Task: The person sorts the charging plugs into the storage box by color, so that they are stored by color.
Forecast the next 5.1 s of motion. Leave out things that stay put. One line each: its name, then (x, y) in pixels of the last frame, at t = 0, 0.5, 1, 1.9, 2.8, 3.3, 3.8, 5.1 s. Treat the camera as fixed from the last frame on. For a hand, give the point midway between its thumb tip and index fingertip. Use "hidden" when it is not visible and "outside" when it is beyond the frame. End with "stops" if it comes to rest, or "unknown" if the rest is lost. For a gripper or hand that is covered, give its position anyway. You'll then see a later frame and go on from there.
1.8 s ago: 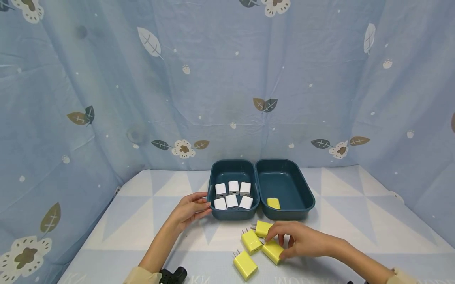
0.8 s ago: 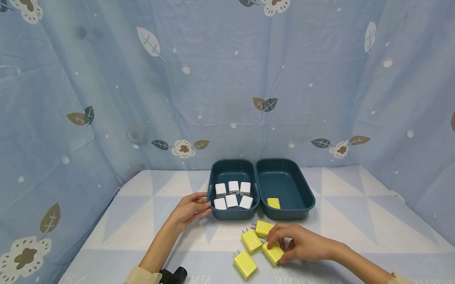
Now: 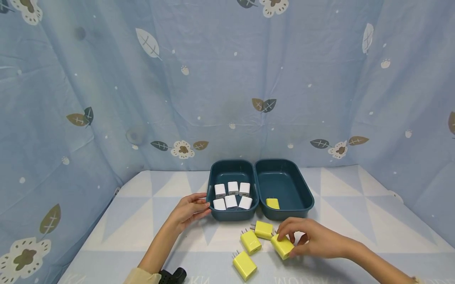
yellow charging plug: (282, 246) (290, 234) (295, 215) (293, 198) (285, 201) stops
right hand: (281, 249) (289, 237) (295, 218) (291, 201) (283, 202) (281, 201) (273, 209) (241, 270)

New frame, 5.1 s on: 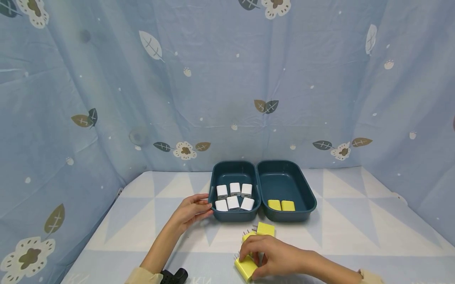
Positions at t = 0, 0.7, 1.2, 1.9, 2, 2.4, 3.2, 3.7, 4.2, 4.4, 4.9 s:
yellow charging plug: (247, 268) (249, 268) (257, 263) (274, 246) (277, 243) (288, 225) (305, 202) (303, 199) (302, 204) stops
right hand: (243, 271) (246, 272) (255, 267) (273, 251) (276, 247) (287, 228) (305, 204) (302, 201) (302, 201) (302, 202) (290, 208)

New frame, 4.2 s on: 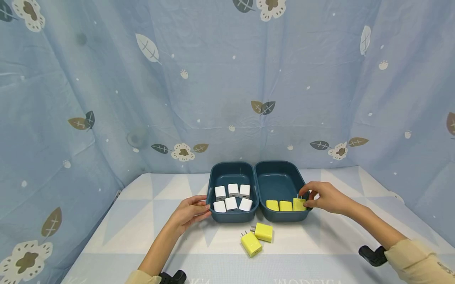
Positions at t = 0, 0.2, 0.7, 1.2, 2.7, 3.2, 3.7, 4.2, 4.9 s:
yellow charging plug: (251, 244) (251, 244) (251, 244) (251, 244) (250, 246) (254, 243) (263, 231) (272, 216) (280, 196)
right hand: (299, 201) (300, 201) (288, 208) (268, 233) (247, 250) (252, 246) (262, 236) (271, 221) (278, 198)

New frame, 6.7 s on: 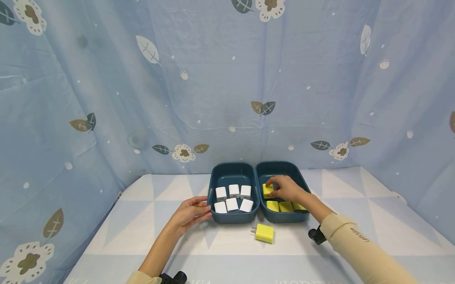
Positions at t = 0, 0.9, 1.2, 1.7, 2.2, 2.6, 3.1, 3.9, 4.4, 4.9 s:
yellow charging plug: (264, 233) (264, 233) (264, 233) (264, 233) (264, 235) (264, 235) (264, 236) (263, 240) (267, 234) (275, 218)
right hand: (265, 191) (266, 191) (263, 201) (259, 224) (262, 239) (263, 238) (262, 236) (259, 243) (262, 237) (271, 220)

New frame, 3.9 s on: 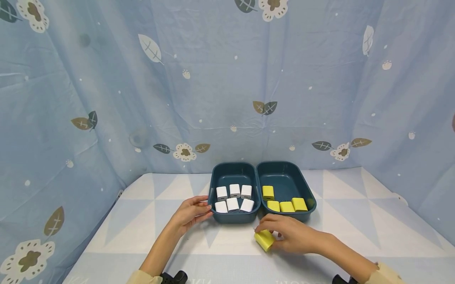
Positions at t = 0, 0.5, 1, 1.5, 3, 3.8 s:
yellow charging plug: (264, 240) (268, 234) (276, 218) (286, 202) (282, 191) (280, 194)
right hand: (261, 243) (263, 236) (272, 220) (282, 202) (278, 190) (280, 192)

